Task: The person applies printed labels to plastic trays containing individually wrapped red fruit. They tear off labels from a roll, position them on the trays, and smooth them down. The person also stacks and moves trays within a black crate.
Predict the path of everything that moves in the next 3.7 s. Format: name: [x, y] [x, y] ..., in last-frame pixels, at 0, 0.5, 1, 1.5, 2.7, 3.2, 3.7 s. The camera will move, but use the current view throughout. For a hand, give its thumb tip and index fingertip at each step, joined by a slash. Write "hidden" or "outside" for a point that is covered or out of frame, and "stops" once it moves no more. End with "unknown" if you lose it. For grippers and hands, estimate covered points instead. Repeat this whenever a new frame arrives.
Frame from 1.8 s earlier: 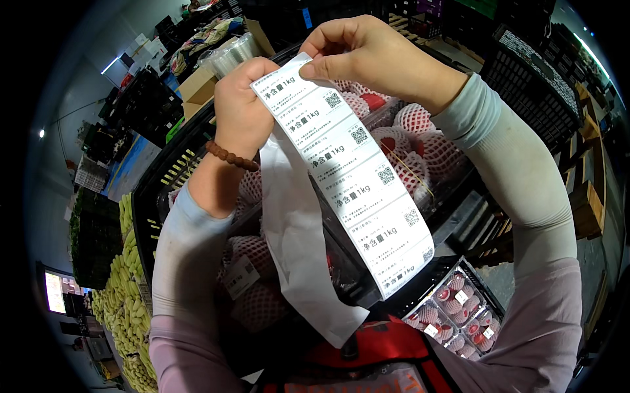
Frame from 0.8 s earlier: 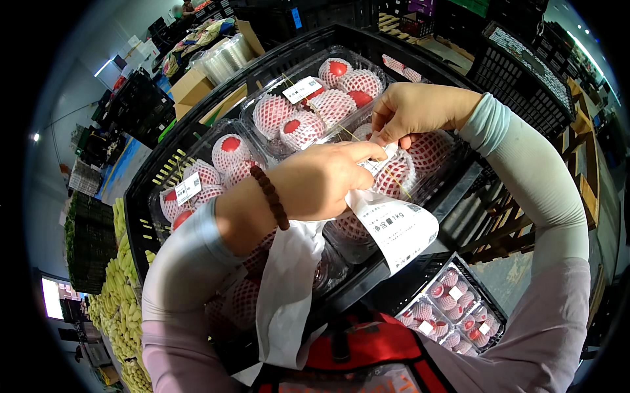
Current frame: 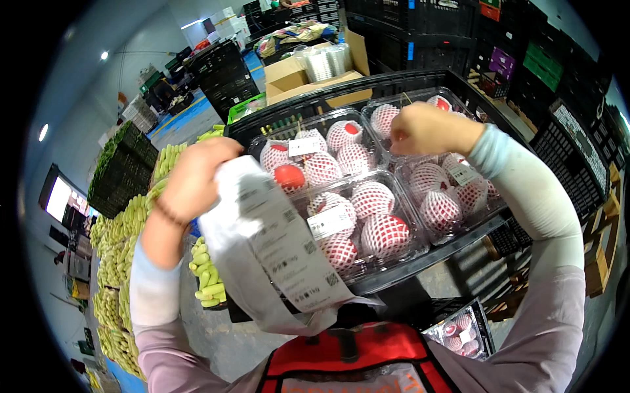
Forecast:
white label strip: [276, 248] [297, 233] [293, 226] [296, 225] [322, 196] [311, 215] [286, 240]
clear tray of red fruit: [313, 155] [322, 151] [324, 150] [325, 150] [387, 89] [425, 97] [426, 93]
left hand: [231, 176]/[236, 166] [278, 161]/[277, 159] [281, 149]/[278, 147] [282, 146]/[282, 146] [320, 76]/[330, 82] [291, 125]/[289, 118] [263, 163]/[260, 151]
right hand: [401, 149]/[405, 140] [392, 166]/[372, 132] [387, 153]/[363, 137] [382, 155]/[360, 140] [468, 79]/[445, 63] [387, 136]/[375, 106] [291, 167]/[275, 139]

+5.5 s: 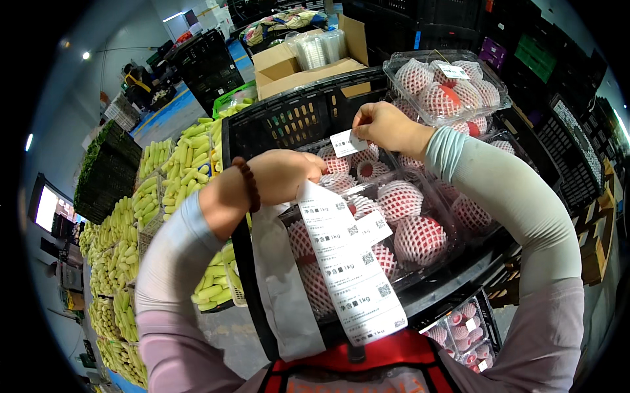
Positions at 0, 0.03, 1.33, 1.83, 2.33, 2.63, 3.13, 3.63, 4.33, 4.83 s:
white label strip: [335, 265] [336, 263] [334, 262] [304, 267] [235, 332] [259, 332] [300, 314] [304, 315] [305, 314] [288, 306]
white printed label: [348, 142] [348, 140] [330, 161] [319, 167] [324, 171] hidden hidden hidden hidden hidden
white printed label: [324, 208] [325, 206] [322, 200] [266, 191] [176, 296] [211, 290] [275, 270] [275, 263] [280, 264] [332, 184]
clear tray of red fruit: [374, 239] [374, 239] [374, 239] [374, 239] [355, 250] [335, 185] [326, 160] stops
left hand: [303, 188]/[307, 188] [304, 185]/[309, 185] [301, 193]/[314, 186] [275, 179]/[280, 159] [177, 272]/[178, 267] [216, 270]/[214, 262] [274, 232]/[269, 217] [282, 251]/[267, 239] [286, 249]/[271, 239] [240, 283]/[232, 273]
right hand: [355, 130]/[357, 130] [353, 128]/[356, 128] [329, 157]/[333, 154] [334, 161]/[334, 151] [388, 277]/[340, 261] [363, 200]/[329, 183] [302, 264]/[284, 232] [297, 265]/[293, 249] [297, 255]/[301, 247] [355, 181]/[353, 181]

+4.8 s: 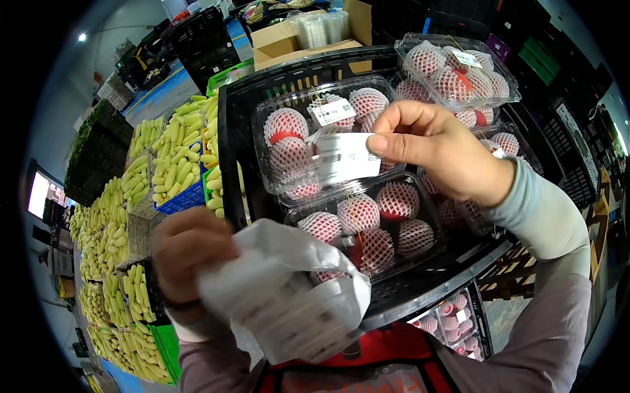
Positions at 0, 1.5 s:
white label strip: [290, 293] [274, 281]
white printed label: [348, 156] [388, 192]
left hand: [236, 266]/[226, 255] [326, 245]/[334, 253]
right hand: [374, 155]/[371, 155] [403, 176]/[400, 171]

